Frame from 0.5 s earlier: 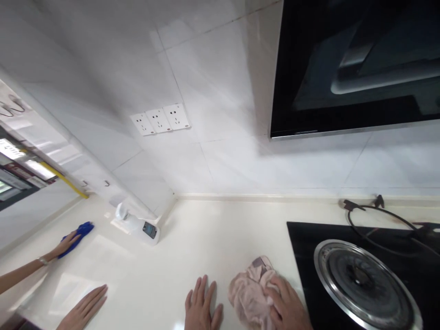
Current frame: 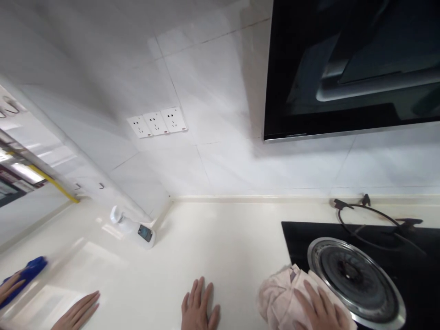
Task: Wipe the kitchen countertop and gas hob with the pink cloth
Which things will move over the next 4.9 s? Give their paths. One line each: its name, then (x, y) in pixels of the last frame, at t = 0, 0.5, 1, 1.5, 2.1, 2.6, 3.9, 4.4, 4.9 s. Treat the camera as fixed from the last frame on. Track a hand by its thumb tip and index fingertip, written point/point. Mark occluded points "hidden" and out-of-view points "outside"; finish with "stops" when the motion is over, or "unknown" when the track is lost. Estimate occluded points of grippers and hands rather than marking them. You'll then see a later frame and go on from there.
pink cloth: (297, 299) (282, 257) (273, 220) (238, 279) (257, 250) (289, 221) outside (268, 283) outside
left hand: (210, 304)/(210, 284) (210, 304)/(210, 284) (211, 306)/(211, 284) (211, 307)/(211, 286) (211, 305)/(210, 284) (210, 304)/(210, 284) (214, 296)/(211, 279) stops
right hand: (300, 315)/(292, 290) (278, 254)/(277, 242) (268, 217)/(271, 209) (230, 298)/(230, 270) (255, 249)/(255, 241) (278, 219)/(286, 213) outside (254, 297)/(259, 270) outside

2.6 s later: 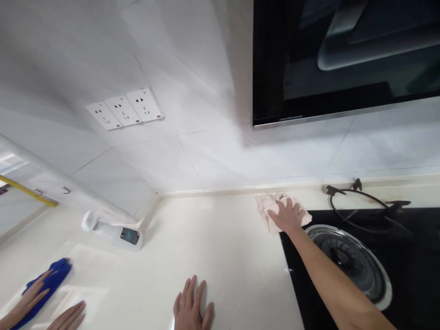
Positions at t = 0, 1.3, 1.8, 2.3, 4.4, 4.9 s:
pink cloth: (282, 212) outside (262, 277) outside (393, 318) (285, 256)
right hand: (271, 210)/(279, 203) (373, 328)/(382, 312) (249, 293)/(253, 264) outside (371, 312)/(379, 302) (282, 256)/(281, 247)

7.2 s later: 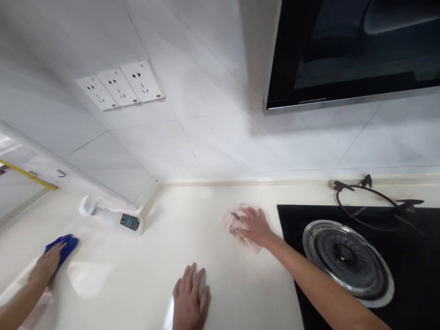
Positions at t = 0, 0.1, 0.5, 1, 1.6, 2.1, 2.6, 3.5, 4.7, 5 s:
pink cloth: (242, 225) (260, 211) (261, 223) (244, 266) (275, 199) (281, 264) (274, 263) (252, 257) (209, 232) (251, 206)
right hand: (240, 229)/(239, 220) (252, 214)/(252, 206) (255, 228)/(256, 218) (244, 280)/(240, 261) (270, 201)/(273, 196) (278, 272)/(277, 259) (269, 272)/(267, 256) (251, 265)/(248, 248) (203, 241)/(203, 227) (242, 209)/(245, 200)

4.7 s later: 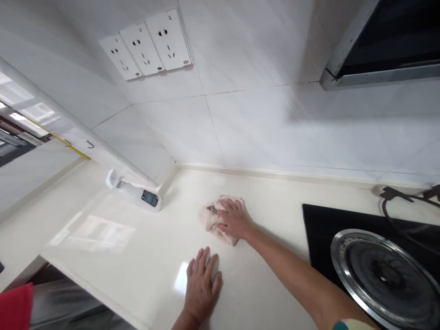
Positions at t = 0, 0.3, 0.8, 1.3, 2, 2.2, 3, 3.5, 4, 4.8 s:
pink cloth: (223, 218) (270, 199) (249, 247) (250, 247) (251, 246) (253, 239) (211, 212) (193, 220) (214, 184) (223, 190)
left hand: (214, 273)/(216, 257) (215, 273)/(216, 256) (215, 271)/(216, 256) (214, 270)/(216, 255) (258, 256)/(256, 236) (269, 257)/(263, 232) (226, 217)/(221, 208) (201, 221)/(199, 210) (225, 178)/(216, 174) (232, 191)/(229, 182)
right hand: (217, 226)/(218, 213) (260, 201)/(264, 192) (252, 250)/(249, 233) (301, 236)/(308, 222) (301, 229)/(312, 219) stops

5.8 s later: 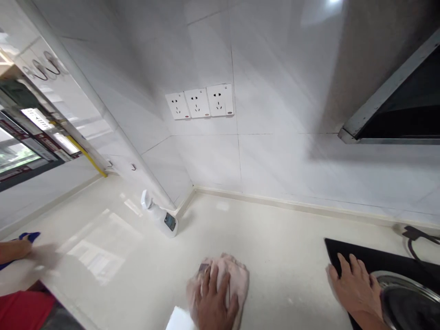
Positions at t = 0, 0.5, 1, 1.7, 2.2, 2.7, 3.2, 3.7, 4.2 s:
pink cloth: (220, 288) (231, 259) (222, 280) (253, 217) (298, 296) (231, 248) (265, 275) (236, 234) (285, 227)
left hand: (229, 294)/(229, 274) (243, 264)/(238, 250) (229, 292)/(229, 272) (265, 219)/(259, 208) outside/(315, 301) (242, 252)/(240, 236) (277, 291)/(278, 272) (246, 235)/(242, 223) (299, 234)/(295, 221)

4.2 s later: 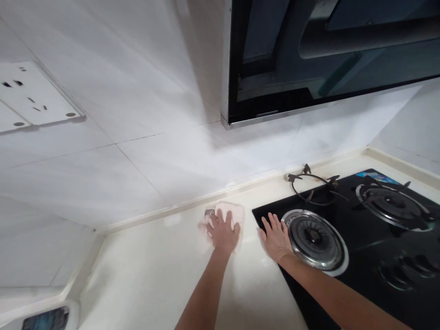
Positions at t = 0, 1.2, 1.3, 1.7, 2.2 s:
pink cloth: (223, 224) outside outside outside outside
left hand: (234, 224)/(229, 213) outside outside outside outside
right hand: (262, 230)/(263, 218) (261, 231)/(264, 217) (261, 231)/(264, 216) (265, 248)/(262, 230) outside/(245, 325)

